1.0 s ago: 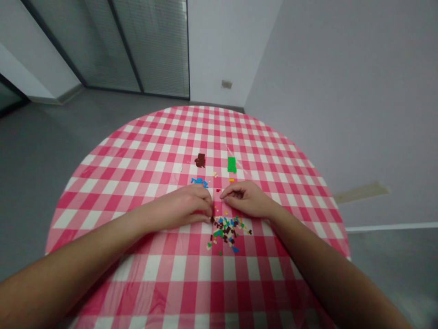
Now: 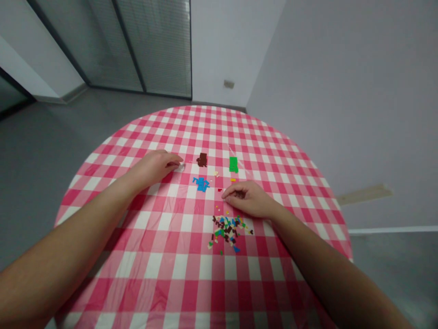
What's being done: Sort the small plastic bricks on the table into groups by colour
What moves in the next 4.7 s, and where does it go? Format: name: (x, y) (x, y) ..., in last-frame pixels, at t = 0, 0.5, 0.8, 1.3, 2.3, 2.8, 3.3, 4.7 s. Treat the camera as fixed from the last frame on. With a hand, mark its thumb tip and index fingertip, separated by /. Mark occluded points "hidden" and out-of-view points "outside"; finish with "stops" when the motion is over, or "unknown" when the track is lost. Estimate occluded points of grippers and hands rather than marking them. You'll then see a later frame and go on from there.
small cream brick: hidden hidden hidden hidden (213, 187) (217, 178) (214, 178) (216, 175)
left hand: (178, 164)/(182, 164) (207, 220)/(207, 228) (217, 246)/(208, 256) (221, 235)/(222, 244) (215, 186)/(210, 184) (206, 177)/(202, 177) (203, 177)/(201, 178) (205, 180)/(203, 182)
right hand: (226, 200)/(221, 199) (226, 199)/(221, 200) (226, 199)/(221, 200) (226, 197)/(222, 196) (222, 184)/(219, 184) (223, 182)/(217, 179) (220, 187)/(214, 182) (227, 178)/(224, 179)

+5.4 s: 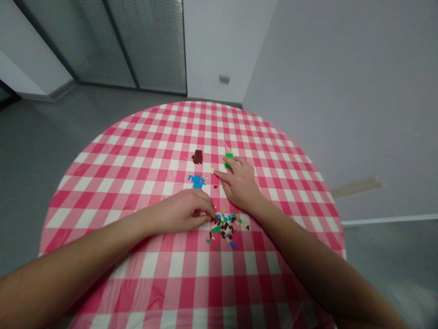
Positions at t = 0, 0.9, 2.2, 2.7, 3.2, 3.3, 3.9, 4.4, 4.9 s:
small dark brown brick: hidden hidden (210, 188) (202, 173) (188, 163) (189, 163) stops
left hand: (209, 215)/(216, 223) (215, 214)/(217, 218) (210, 188)/(210, 183) (199, 172)/(200, 175) (183, 161)/(187, 163) (183, 163)/(188, 165) (186, 165)/(190, 165) stops
right hand: (222, 179)/(214, 173) (225, 177)/(218, 175) (215, 188)/(212, 190) (216, 185)/(212, 186) (217, 184)/(214, 184) (218, 184)/(214, 184) (218, 184)/(215, 186) (201, 211)/(204, 214) (201, 211)/(204, 215)

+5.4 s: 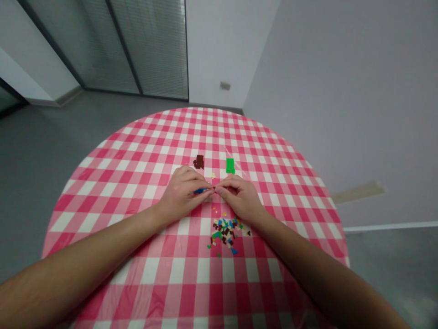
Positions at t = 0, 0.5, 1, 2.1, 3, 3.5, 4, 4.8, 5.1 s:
tiny dark brown brick: (214, 188) (215, 189) (215, 189) (190, 165) (193, 167) stops
tiny cream brick: (216, 211) (216, 211) (216, 211) (216, 211) (216, 211) (216, 211) (216, 211) (219, 182) (217, 181)
left hand: (214, 190)/(212, 189) (213, 189)/(215, 188) (213, 189)/(215, 189) (188, 165)/(187, 167) (188, 170)/(193, 170) (191, 171)/(195, 171) (197, 186)/(204, 189) (197, 189)/(204, 193) (196, 189)/(203, 194)
right hand: (216, 187)/(214, 190) (217, 188)/(214, 193) (217, 189)/(214, 194) (222, 181)/(218, 188) (222, 182)/(219, 188) (224, 194)/(220, 198) (218, 213)/(218, 218) (223, 183)/(221, 185) (221, 186)/(219, 188)

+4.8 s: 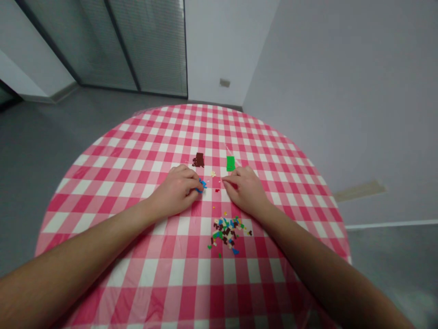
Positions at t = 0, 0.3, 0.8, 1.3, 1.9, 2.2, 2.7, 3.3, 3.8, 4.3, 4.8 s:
tiny orange-yellow brick: (214, 207) (214, 207) (214, 207) (215, 207) (217, 188) (218, 189) (236, 179) stops
left hand: (197, 188)/(204, 192) (196, 188)/(203, 193) (198, 191)/(204, 197) (214, 206)/(216, 208) (215, 187)/(216, 192) (214, 187)/(216, 195) (211, 185)/(211, 193) (210, 196)/(206, 205) (211, 198)/(207, 207) (208, 204)/(191, 214) (200, 216)/(186, 223)
right hand: (224, 182)/(222, 183) (222, 184)/(220, 186) (221, 182)/(218, 182) (228, 176)/(222, 173) (223, 189)/(219, 188) (220, 192)/(215, 191) (237, 179)/(235, 182) (238, 179)/(235, 181) (236, 179)/(233, 182) (229, 210)/(225, 215) (230, 210)/(225, 216)

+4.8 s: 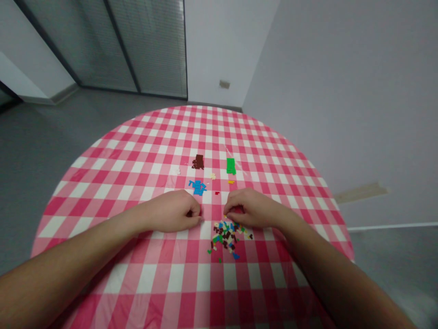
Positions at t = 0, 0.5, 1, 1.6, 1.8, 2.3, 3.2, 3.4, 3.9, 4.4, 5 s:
small yellow brick: (225, 217) (239, 185) (239, 183) (238, 183) (237, 182) (235, 182) hidden hidden hidden hidden hidden
right hand: (230, 214)/(225, 220) (241, 184)/(240, 189) (243, 184)/(239, 188) (240, 183)/(238, 188) (239, 182)/(237, 187) (238, 186)/(235, 190) (224, 188)/(223, 192) (225, 187)/(223, 190) (225, 190)/(221, 190) (228, 192)/(224, 195) (220, 190)/(218, 188)

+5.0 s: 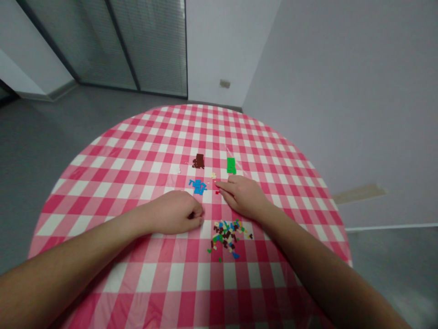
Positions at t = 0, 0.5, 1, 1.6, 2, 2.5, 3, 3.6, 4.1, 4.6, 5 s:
small beige brick: hidden hidden hidden (221, 222) (224, 195) (223, 185) (220, 182) (218, 178) stops
right hand: (221, 190)/(218, 188) (220, 189)/(216, 186) (224, 210)/(218, 213) (229, 224)/(223, 227) (229, 199)/(223, 201) (227, 189)/(224, 190) (228, 191)/(222, 187) (228, 188)/(221, 182) (226, 187)/(219, 179) (227, 185)/(220, 174) (228, 184)/(220, 175)

